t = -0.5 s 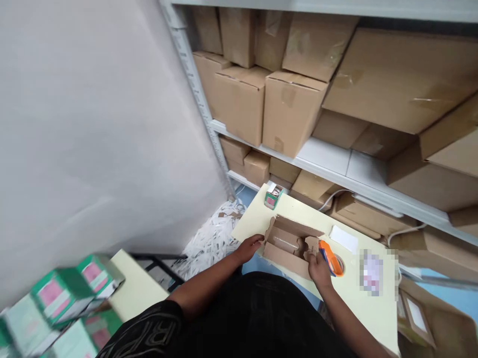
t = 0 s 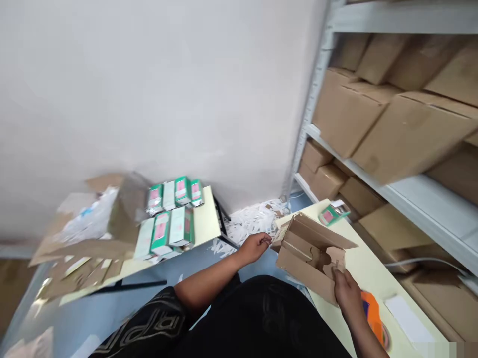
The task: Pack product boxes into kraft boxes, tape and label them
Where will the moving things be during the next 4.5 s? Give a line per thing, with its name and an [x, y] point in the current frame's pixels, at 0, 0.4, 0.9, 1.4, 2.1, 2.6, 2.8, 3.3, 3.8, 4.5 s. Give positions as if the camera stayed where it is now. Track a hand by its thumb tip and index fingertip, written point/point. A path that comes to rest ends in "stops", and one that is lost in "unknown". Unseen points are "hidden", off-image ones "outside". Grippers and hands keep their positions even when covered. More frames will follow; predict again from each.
small kraft shipping box: [312, 256] [242, 249] [161, 267] [154, 271] [143, 270] [137, 274] [143, 275] [226, 264] [314, 253] [313, 250]
crumpled white and blue packing scrap: [88, 213] [88, 213] [88, 213] [90, 219] [48, 212] [105, 286] [111, 286] [221, 266] [311, 258] [310, 244]
left hand: [269, 244]/[271, 243] [187, 250]/[192, 248] [23, 256]/[37, 249] [79, 230]/[81, 225] [29, 225]/[33, 218] [93, 295]/[105, 283] [101, 296]/[112, 287] [162, 267]/[171, 263] [267, 255]/[269, 253] [342, 215]/[342, 196]
right hand: [335, 268]/[329, 269] [259, 248]/[260, 249] [169, 263]/[179, 265] [161, 270]/[172, 269] [153, 267]/[161, 270] [147, 268]/[156, 272] [154, 271]/[163, 272] [242, 278]/[243, 282] [331, 274]/[329, 276] [335, 272]/[345, 279]

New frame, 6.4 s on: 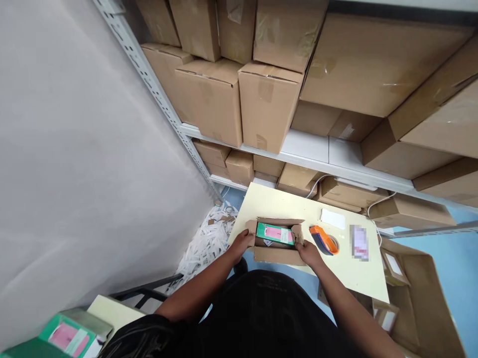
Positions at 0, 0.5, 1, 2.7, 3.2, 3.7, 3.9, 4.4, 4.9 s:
small kraft shipping box: [276, 242] [271, 266] outside outside outside outside outside [239, 324] [273, 240]
green and pink product box: [274, 234] [264, 253] outside outside outside outside outside [244, 301] [270, 238]
clear plastic wrap with white label: hidden hidden hidden hidden hidden hidden hidden [246, 329] [277, 246]
left hand: [254, 235]/[253, 226] [244, 293]/[240, 276] outside unknown
right hand: [296, 242]/[297, 247] [288, 254]/[293, 259] outside/[224, 357] outside outside outside outside [268, 312]/[274, 322] [292, 248]/[292, 258]

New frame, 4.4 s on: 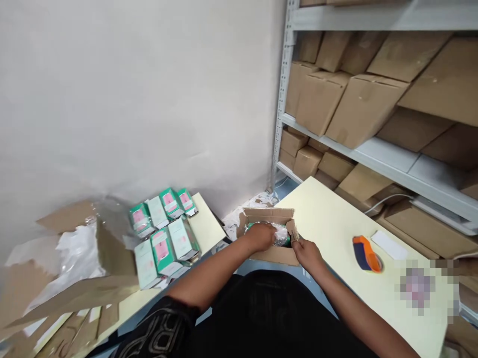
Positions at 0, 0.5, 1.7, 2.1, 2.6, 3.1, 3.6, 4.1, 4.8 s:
small kraft shipping box: [270, 238] [312, 217] [321, 205] [319, 208] [319, 210] stops
green and pink product box: [273, 237] [310, 215] hidden hidden hidden hidden hidden hidden hidden
orange and blue tape dispenser: [367, 255] [367, 255] [367, 255] [367, 255] [361, 248] [337, 213] [322, 202] stops
clear plastic wrap with white label: [278, 233] [319, 207] [326, 198] hidden hidden hidden hidden hidden hidden
left hand: [275, 238]/[275, 238] [303, 212]/[311, 207] [312, 188]/[319, 177] [311, 200]/[315, 200] [311, 204]/[315, 207] [321, 190]/[319, 199] [318, 188]/[315, 194] [296, 190]/[296, 195] [310, 207]/[317, 193]
right hand: [293, 241]/[293, 252] [327, 228]/[324, 237] [331, 217]/[340, 219] [330, 219]/[341, 218] [358, 247]/[363, 250] [341, 209]/[340, 216] [324, 198]/[325, 206] stops

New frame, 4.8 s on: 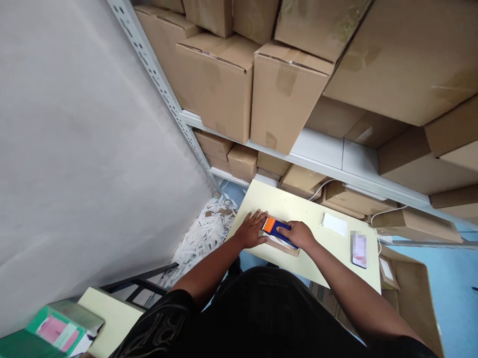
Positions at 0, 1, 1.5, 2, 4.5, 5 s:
small kraft shipping box: [278, 240] [280, 233] [278, 233] [280, 227] [277, 218] [275, 219]
orange and blue tape dispenser: [278, 230] [319, 258] [317, 239] [320, 244] [296, 250] [301, 231]
left hand: [268, 239]/[269, 217] [267, 237]/[269, 216] [261, 225]/[261, 219] unknown
right hand: [277, 227]/[285, 232] [313, 243]/[317, 256] [313, 245]/[316, 241] [298, 251]/[300, 237] [301, 238]/[293, 243] [305, 224]/[298, 232]

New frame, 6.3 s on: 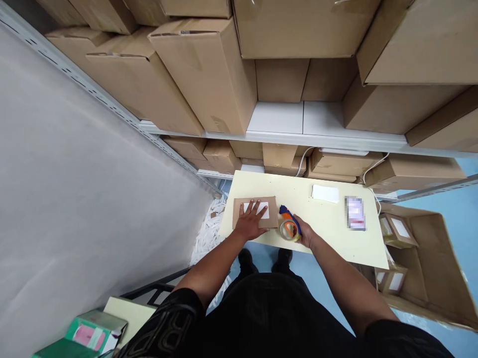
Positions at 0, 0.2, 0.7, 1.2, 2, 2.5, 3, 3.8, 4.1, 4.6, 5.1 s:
small kraft shipping box: [255, 212] [258, 210] [262, 210] [263, 205] hidden hidden [261, 209] [258, 210] [259, 211] [256, 214] [257, 202]
orange and blue tape dispenser: [289, 225] [289, 252] [285, 210] [291, 220] [304, 240] [298, 249] [312, 220] stops
right hand: [293, 218]/[287, 226] [292, 237]/[284, 244] [288, 201]/[283, 209] unknown

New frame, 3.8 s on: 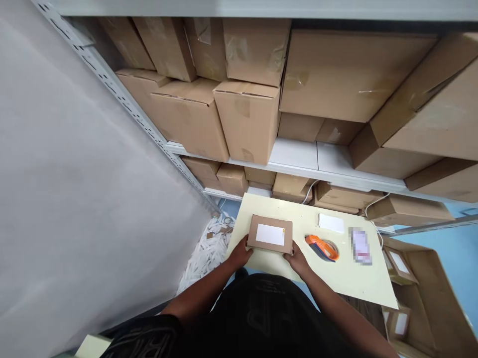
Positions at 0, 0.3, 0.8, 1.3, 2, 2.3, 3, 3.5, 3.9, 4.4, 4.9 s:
orange and blue tape dispenser: [322, 248] [322, 248] [322, 248] [319, 246] [310, 153] [313, 149] stops
white adhesive label: [331, 223] [331, 223] [331, 223] [331, 223] [331, 223] [331, 223] [331, 223] [332, 220] [334, 218] [348, 218] [355, 224]
left hand: [252, 250]/[251, 234] [251, 248]/[253, 238] [253, 234]/[253, 237] [243, 230]/[245, 235] [242, 239]/[244, 236] [256, 233]/[259, 230] [328, 224]/[329, 222] [324, 221]/[324, 222] [329, 221]/[327, 221] [350, 214]/[359, 211] [335, 220]/[339, 214]
right hand: [285, 255]/[285, 238] [290, 252]/[291, 246] [291, 243]/[292, 246] [324, 256]/[323, 254] [318, 154]/[320, 157] [333, 209]/[332, 207] [341, 278]/[336, 277] [345, 271]/[339, 271] [346, 267]/[340, 267] [349, 218]/[351, 216] [374, 223]/[371, 228]

